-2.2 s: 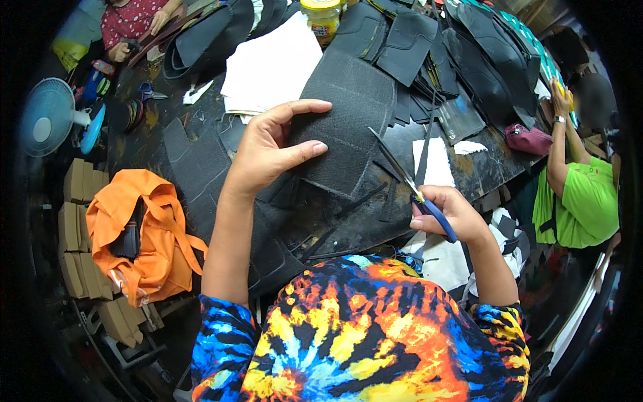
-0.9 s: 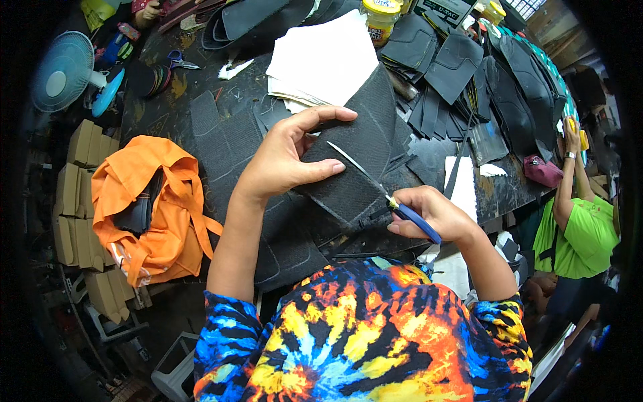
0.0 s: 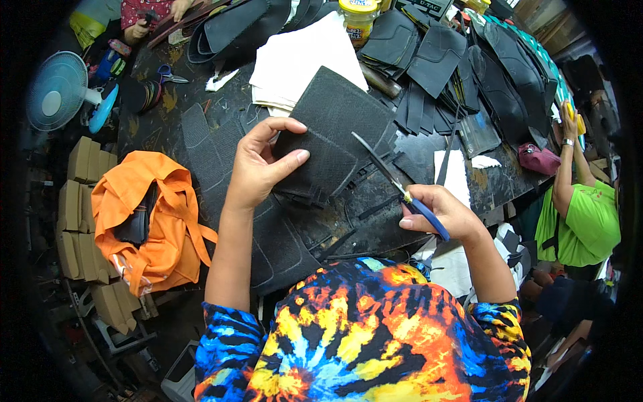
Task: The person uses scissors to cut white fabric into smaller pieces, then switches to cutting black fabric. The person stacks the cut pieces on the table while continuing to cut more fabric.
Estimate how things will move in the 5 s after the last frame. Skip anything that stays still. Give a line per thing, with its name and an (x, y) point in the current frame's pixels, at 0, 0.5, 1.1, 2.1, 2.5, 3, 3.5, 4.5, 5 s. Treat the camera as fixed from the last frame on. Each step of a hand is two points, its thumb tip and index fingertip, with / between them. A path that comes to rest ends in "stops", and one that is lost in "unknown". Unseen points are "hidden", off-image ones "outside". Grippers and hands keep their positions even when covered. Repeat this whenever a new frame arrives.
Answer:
blue-handled scissors: (405, 194) (401, 206) (388, 203) (349, 192) (387, 199) (405, 210) (411, 214) (407, 171) (450, 180)
small black fabric piece: (332, 133) (331, 144) (335, 149) (306, 166) (283, 182) (345, 161) (353, 170) (359, 143) (359, 143)
white fabric scrap: (452, 177) (452, 177) (452, 177) (452, 177) (452, 177) (452, 177) (452, 177) (441, 167) (434, 206)
left hand: (306, 156)/(300, 127) (318, 154)/(320, 114) (321, 159)/(322, 116) (298, 171)/(284, 117) (274, 167)/(243, 120) (335, 155)/(308, 120) (348, 162)/(324, 124) (370, 235)/(382, 226) (353, 126)/(352, 122)
right hand: (400, 226)/(413, 219) (403, 240)/(409, 227) (389, 238)/(399, 225) (352, 220)/(370, 215) (390, 235)/(394, 232) (398, 245)/(402, 235) (397, 240)/(410, 240) (422, 187)/(428, 172) (443, 192)/(454, 186)

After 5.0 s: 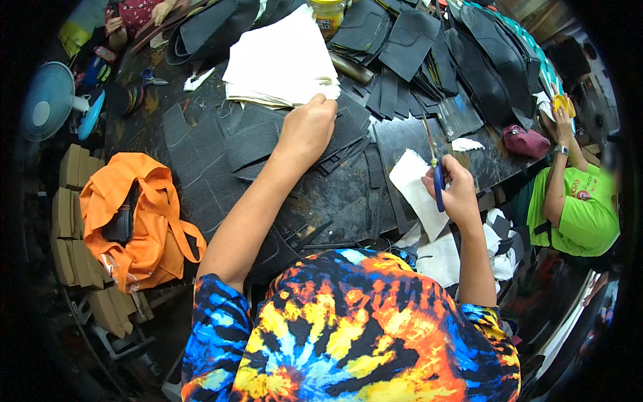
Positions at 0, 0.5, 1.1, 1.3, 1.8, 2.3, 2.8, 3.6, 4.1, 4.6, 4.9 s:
blue-handled scissors: (435, 166) (450, 138) (357, 164) (395, 186) (387, 137) (402, 144) (390, 167) (479, 79) (485, 107) (512, 137) (443, 232)
large black fabric sheet with chalk lines: (209, 181) (209, 181) (209, 181) (209, 181) (209, 181) (221, 213) (204, 224) (426, 10) (456, 37) (480, 60) (472, 58)
white fabric scrap: (417, 191) (433, 169) (442, 136) stops
left hand: (332, 115)/(331, 111) (330, 146)/(329, 144) (323, 140)/(326, 133) (319, 129)/(320, 124) (381, 231)/(394, 214) (208, 195)/(174, 186) (184, 221)/(160, 198) outside (368, 104)/(297, 47) (424, 127)/(409, 83) (412, 123)/(394, 75)
right hand: (429, 179)/(440, 173) (452, 152)/(458, 140) (373, 189)/(380, 171) (399, 208)/(405, 195) (376, 160)/(387, 153) (387, 171)/(396, 165) (378, 192)/(387, 182) (441, 87)/(449, 77) (450, 106)/(462, 108) (473, 147)/(480, 146) (437, 254)/(438, 248)

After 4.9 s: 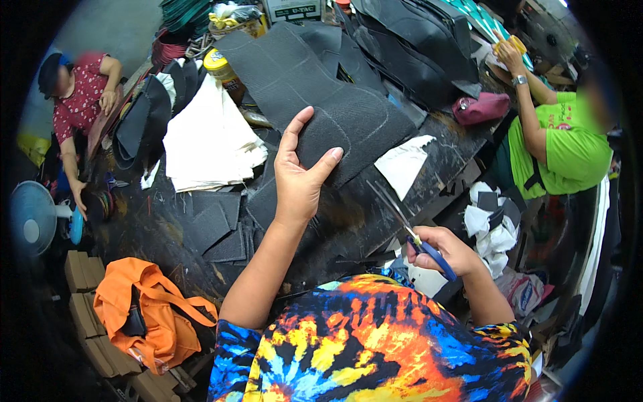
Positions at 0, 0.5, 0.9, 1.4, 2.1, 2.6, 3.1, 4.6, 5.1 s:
blue-handled scissors: (413, 235) (391, 218) (389, 227) (385, 219) (376, 196) (380, 193) (378, 186) (369, 142) (408, 59)
large black fabric sheet with chalk lines: (316, 100) (317, 115) (317, 119) (320, 122) (325, 131) (346, 135) (343, 136) (335, 126) (363, 127)
left hand: (342, 152)/(313, 113) (348, 177)/(319, 133) (345, 183)/(318, 139) (341, 173)/(298, 130) (349, 187)/(329, 142) (336, 145)/(313, 98) (347, 167)/(322, 111) (339, 143)/(308, 85) (360, 207)/(367, 177)
right hand: (410, 258)/(413, 251) (383, 248)/(388, 239) (379, 251)/(389, 249) (374, 243)/(385, 245) (364, 219)/(368, 220) (368, 220)/(378, 217) (359, 210)/(370, 208) (352, 163)/(362, 166) (378, 82)/(383, 73)

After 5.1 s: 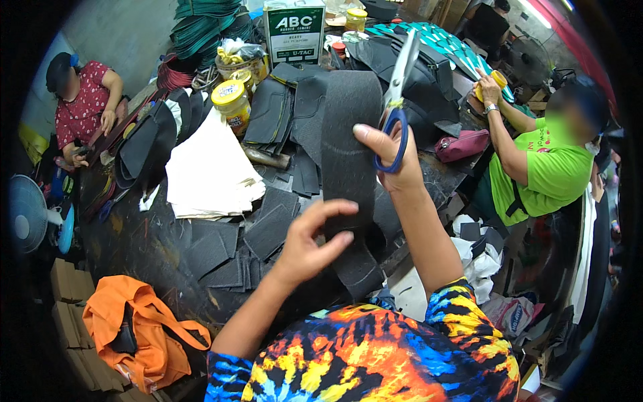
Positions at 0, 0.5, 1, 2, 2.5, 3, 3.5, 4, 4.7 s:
blue-handled scissors: (393, 106) (456, 92) (374, 238) (404, 144) (401, 106) (382, 115) (393, 184) (398, 222) (365, 227)
large black fabric sheet with chalk lines: (350, 166) (339, 160) (320, 169) (355, 196) (307, 157) (262, 183) (263, 186) (256, 193) (297, 174)
left hand: (346, 240)/(353, 213) (275, 234)/(278, 205) (272, 229)/(272, 191) (317, 209)/(327, 184) (222, 175)/(204, 153) (185, 214)/(162, 201) (179, 211)/(154, 198) (320, 183)/(320, 156) (296, 179)/(319, 158)
right hand: (365, 127)/(369, 118) (430, 97)/(435, 102) (369, 261)/(367, 256) (406, 198)/(400, 176) (410, 145)/(411, 134) (374, 144)/(389, 140) (385, 209)/(384, 205) (389, 245)/(391, 243) (355, 253)/(358, 246)

